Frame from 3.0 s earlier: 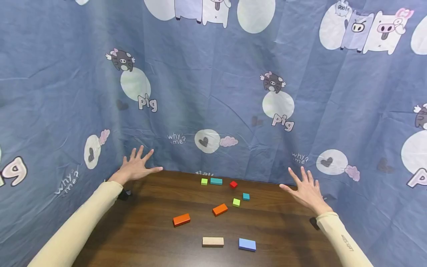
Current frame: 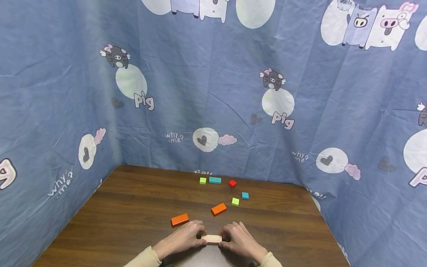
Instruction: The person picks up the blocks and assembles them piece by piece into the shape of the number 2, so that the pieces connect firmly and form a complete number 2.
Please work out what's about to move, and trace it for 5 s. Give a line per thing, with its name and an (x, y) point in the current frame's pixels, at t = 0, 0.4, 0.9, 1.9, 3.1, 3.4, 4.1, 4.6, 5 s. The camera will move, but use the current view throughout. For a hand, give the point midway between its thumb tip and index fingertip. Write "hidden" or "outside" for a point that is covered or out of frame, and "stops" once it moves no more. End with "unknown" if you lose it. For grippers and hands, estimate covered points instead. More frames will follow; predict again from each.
light blue rectangular block: hidden hidden hidden hidden (246, 243) (246, 244) (244, 240) (238, 238) (234, 237)
right hand: (213, 239) (212, 237) (210, 237) (220, 231) (235, 241) (236, 243) (234, 239) (229, 237) (225, 237)

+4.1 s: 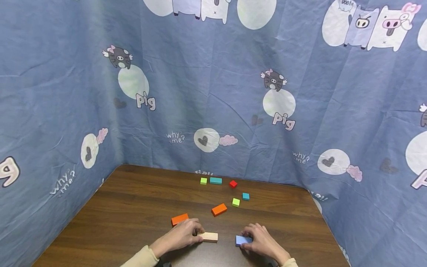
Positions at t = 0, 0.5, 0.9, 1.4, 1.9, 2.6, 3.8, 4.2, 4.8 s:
light blue rectangular block: (244, 241) (238, 239) (234, 238) (227, 238) stops
right hand: (234, 240) (229, 238) (225, 237) (218, 237) (216, 237) (209, 236) stops

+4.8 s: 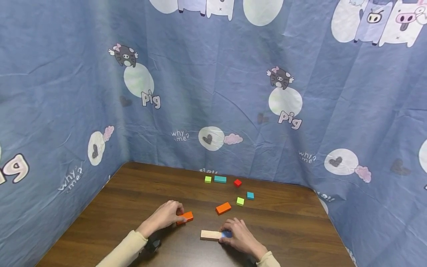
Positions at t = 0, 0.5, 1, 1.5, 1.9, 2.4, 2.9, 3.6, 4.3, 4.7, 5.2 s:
orange rectangular block: (185, 218) (186, 218) (188, 217) (189, 217) (192, 216) (197, 217) (204, 219) stops
left hand: (179, 216) (180, 217) (181, 216) (182, 216) (186, 215) (190, 216) (196, 218) (198, 221) stops
right hand: (213, 235) (213, 235) (213, 235) (213, 235) (213, 235) (213, 235) (213, 235) (213, 235) (211, 234) (213, 225) (226, 214)

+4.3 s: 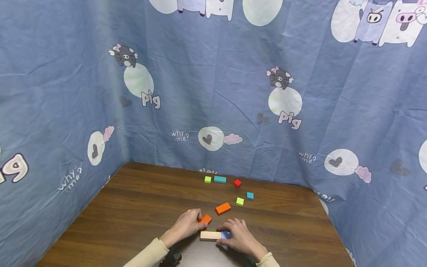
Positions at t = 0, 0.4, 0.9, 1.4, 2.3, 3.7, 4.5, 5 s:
orange rectangular block: (223, 208) (223, 208) (223, 208) (223, 208) (222, 209) (221, 210) (216, 212) (215, 213)
right hand: (210, 234) (212, 226) (226, 214) (230, 206) (221, 204) (218, 205) (214, 207) (213, 208)

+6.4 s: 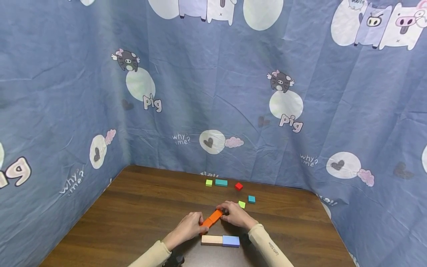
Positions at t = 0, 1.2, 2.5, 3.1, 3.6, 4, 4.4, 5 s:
left hand: (199, 226) (205, 219) stops
right hand: (213, 212) (224, 203) (237, 203) (237, 203) (237, 204) (237, 204) (235, 204) (231, 204)

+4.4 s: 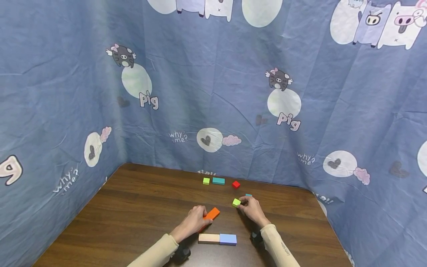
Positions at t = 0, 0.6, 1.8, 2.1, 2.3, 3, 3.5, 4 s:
small lime green cube: (236, 202) (233, 203) (224, 205) stops
right hand: (232, 203) (228, 203) (219, 205) stops

